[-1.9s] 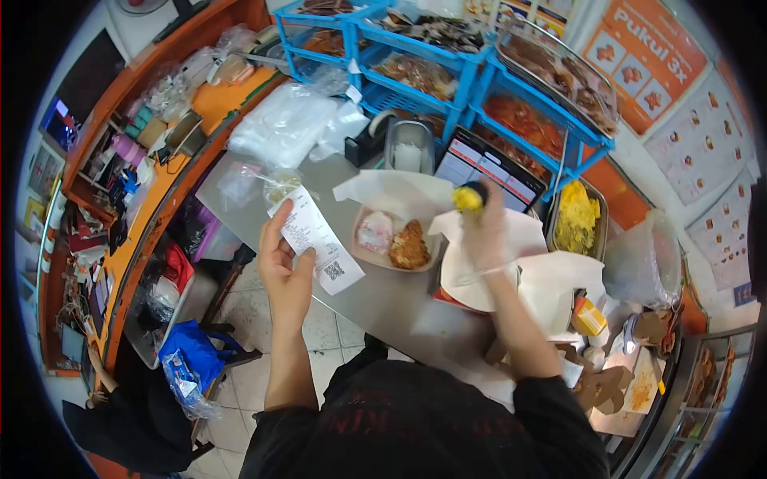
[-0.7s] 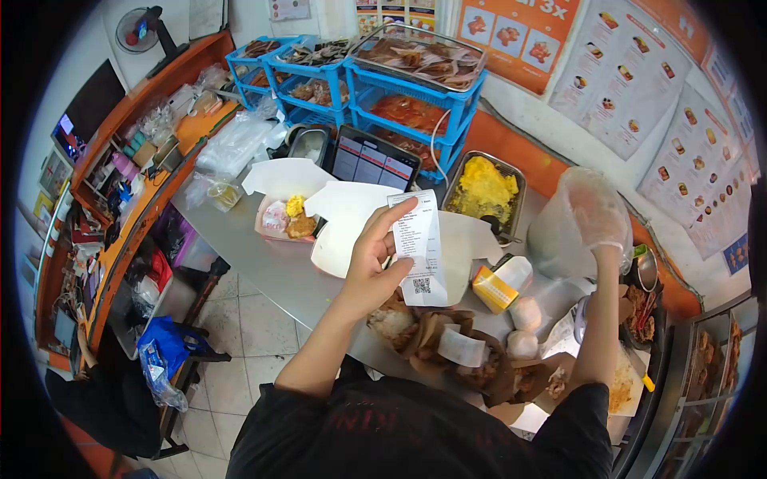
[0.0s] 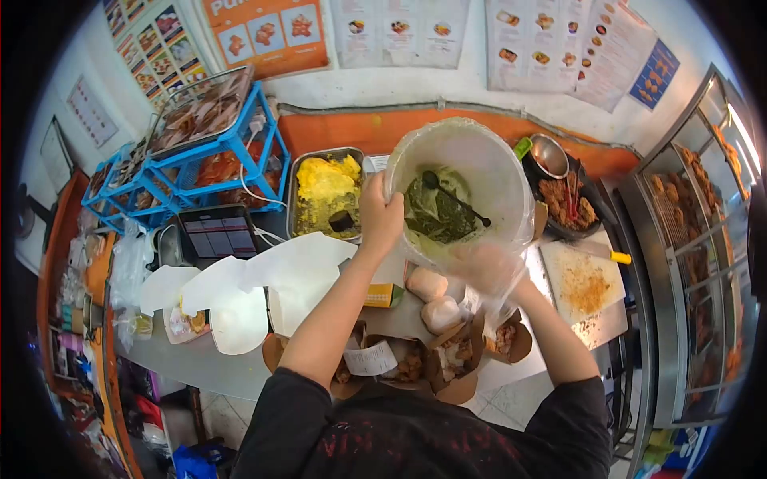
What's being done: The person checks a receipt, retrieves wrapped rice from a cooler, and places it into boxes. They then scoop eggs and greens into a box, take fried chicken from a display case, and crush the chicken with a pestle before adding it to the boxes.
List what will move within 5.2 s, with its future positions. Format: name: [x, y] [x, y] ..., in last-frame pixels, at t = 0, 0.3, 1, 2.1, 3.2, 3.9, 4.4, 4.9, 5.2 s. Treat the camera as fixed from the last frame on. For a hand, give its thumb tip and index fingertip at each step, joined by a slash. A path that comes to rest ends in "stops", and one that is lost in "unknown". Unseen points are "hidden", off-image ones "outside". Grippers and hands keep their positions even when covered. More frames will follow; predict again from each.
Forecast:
long white receipt with QR code: [376, 164] [398, 180] [396, 187] [126, 384] [135, 373] [143, 339] [103, 330] [103, 354] [101, 345]
large translucent plastic bucket: [459, 195] [476, 214] [474, 210] [431, 176] stops
left hand: [400, 191]/[393, 173] [414, 214]/[410, 187] [415, 220]/[408, 190] [120, 391]/[110, 383] [100, 389]/[104, 364] [117, 338]/[106, 326] [89, 330]/[82, 322] [92, 351]/[88, 348] [90, 343]/[86, 339]
right hand: [459, 258]/[462, 251] [456, 224]/[454, 217] [442, 206]/[442, 206] [181, 316]/[180, 315] [171, 327]/[174, 323] [126, 269]/[129, 266] [89, 195]/[92, 191] [96, 184]/[105, 171] [93, 183]/[97, 174]

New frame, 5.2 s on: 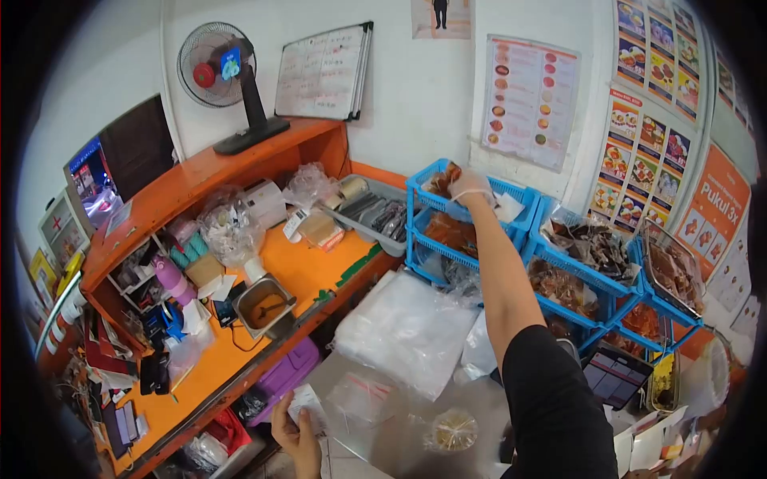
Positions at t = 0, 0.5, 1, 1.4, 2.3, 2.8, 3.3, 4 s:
long white receipt with QR code: [307, 407] [327, 404] [471, 458] [569, 416] [511, 411] [511, 411] hidden hidden
white meal box with rice and chicken: [541, 441] [541, 441] [542, 443] [542, 443] [500, 418] [500, 418] [500, 418] hidden
reddish-brown sauce packet: [446, 181] [583, 384] [497, 429] [497, 429] [497, 429] [497, 429] hidden hidden
small cup in knotted clear bag: [453, 431] [453, 431] [453, 431] [453, 431] [471, 468] [579, 417] hidden hidden
left hand: [301, 409]/[287, 391] [318, 403]/[305, 379] [496, 471]/[502, 442] [555, 461]/[543, 430] outside/[479, 446] [576, 432]/[575, 403] [682, 438]/[682, 432] unknown
right hand: [452, 180]/[461, 174] [599, 383]/[590, 375] [569, 464]/[576, 455] [556, 466]/[565, 454] [519, 452]/[520, 443] outside unknown

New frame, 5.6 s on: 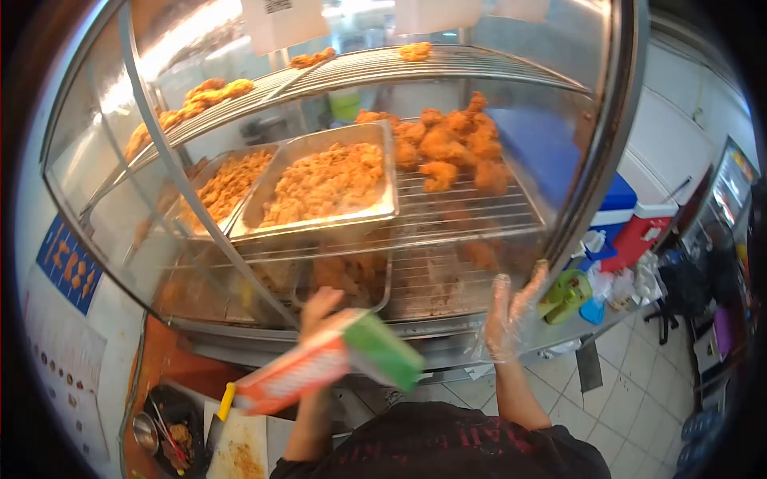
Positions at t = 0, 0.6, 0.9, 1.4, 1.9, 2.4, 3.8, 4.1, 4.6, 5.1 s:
small orange, green and white carton: [330, 362] [389, 380] [368, 356] [318, 348] [293, 365] [299, 378] [299, 316] [305, 308] [328, 367] outside
sliding glass display door: [389, 168] [251, 187] [189, 204] [158, 195] [142, 212] stops
handful of fried chicken bits: hidden hidden hidden hidden hidden hidden [246, 155] [285, 256] outside outside
left hand: [357, 333]/[353, 305] [393, 323]/[385, 303] [355, 311]/[341, 286] [297, 307]/[287, 292] [284, 365]/[283, 329] [286, 396]/[294, 333] [307, 344]/[306, 323] [303, 347]/[312, 313] [347, 405]/[341, 363] outside
right hand: [503, 279]/[543, 261] [497, 267]/[487, 254] [345, 169]/[345, 161] [242, 172]/[243, 169] [234, 178]/[231, 176] [234, 176]/[231, 174] [263, 143]/[231, 147] [282, 261]/[275, 250] [361, 324]/[333, 314] outside

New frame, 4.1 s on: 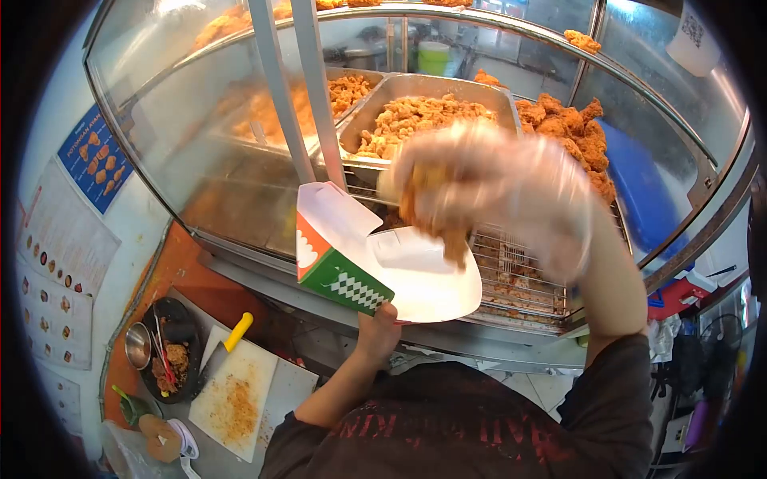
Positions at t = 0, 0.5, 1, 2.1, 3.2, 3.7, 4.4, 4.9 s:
small orange, green and white carton: [383, 263] [387, 336] [282, 460] [297, 401] hidden hidden hidden hidden
brown paper box with rice: [159, 438] [159, 438] [159, 438] [159, 438] [159, 438] [202, 411] [202, 475] [202, 475]
left hand: [373, 309]/[388, 271] [402, 383]/[396, 331] outside/[307, 453] [305, 441]/[304, 401] unknown
right hand: [430, 215]/[413, 197] [464, 306]/[437, 287] [330, 474]/[320, 478] [348, 390]/[343, 386] [164, 448]/[172, 438] [210, 409]/[214, 399] unknown

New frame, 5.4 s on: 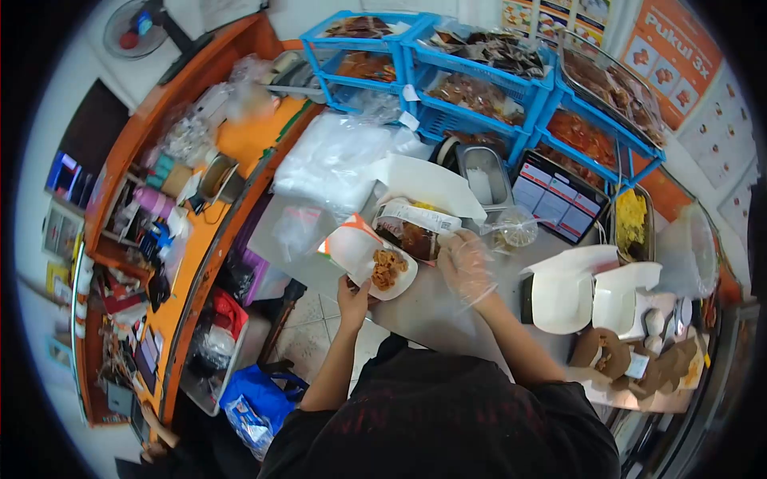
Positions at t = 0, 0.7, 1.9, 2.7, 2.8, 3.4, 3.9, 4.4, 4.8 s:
empty white takeaway box: [563, 291] [563, 291] [578, 284] [588, 281] stops
left hand: [368, 279]/[353, 270] [397, 325]/[378, 318] [545, 291]/[537, 261] [569, 426]/[571, 431] [586, 431]/[588, 434] [620, 470]/[626, 460] [654, 466]/[655, 462] unknown
right hand: [443, 253]/[443, 236] [502, 335]/[509, 329] [636, 371]/[638, 367] [638, 410]/[640, 407] [640, 430]/[641, 428] outside unknown

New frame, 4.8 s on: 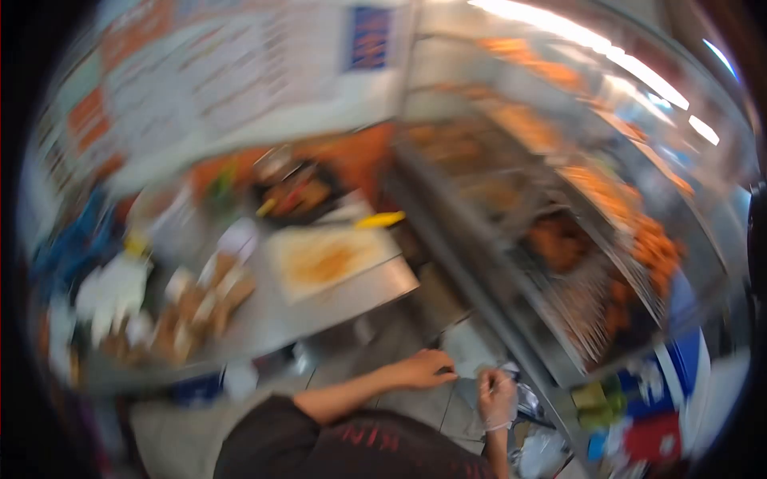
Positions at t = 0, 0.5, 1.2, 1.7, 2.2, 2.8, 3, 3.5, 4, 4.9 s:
stained white receipt with QR code: hidden [190, 267] [214, 272] [149, 246] [139, 267] [128, 276] [131, 276] [133, 277] [132, 275] [147, 284]
left hand: [453, 376]/[449, 369] [268, 363]/[274, 356] [211, 270]/[218, 266] [153, 260]/[140, 232] [135, 276]/[119, 249] [118, 277]/[112, 255] [118, 276]/[112, 254] [127, 282]/[114, 258] [120, 274]/[112, 257] [150, 290]/[133, 269]
right hand: [484, 373]/[485, 372] [307, 334]/[307, 330] [274, 310]/[275, 308] [208, 268]/[211, 264] [162, 285]/[162, 284] [148, 291]/[151, 291] [153, 292]/[155, 293] [154, 294]/[157, 294] [154, 292]/[157, 292] [185, 302]/[185, 300]

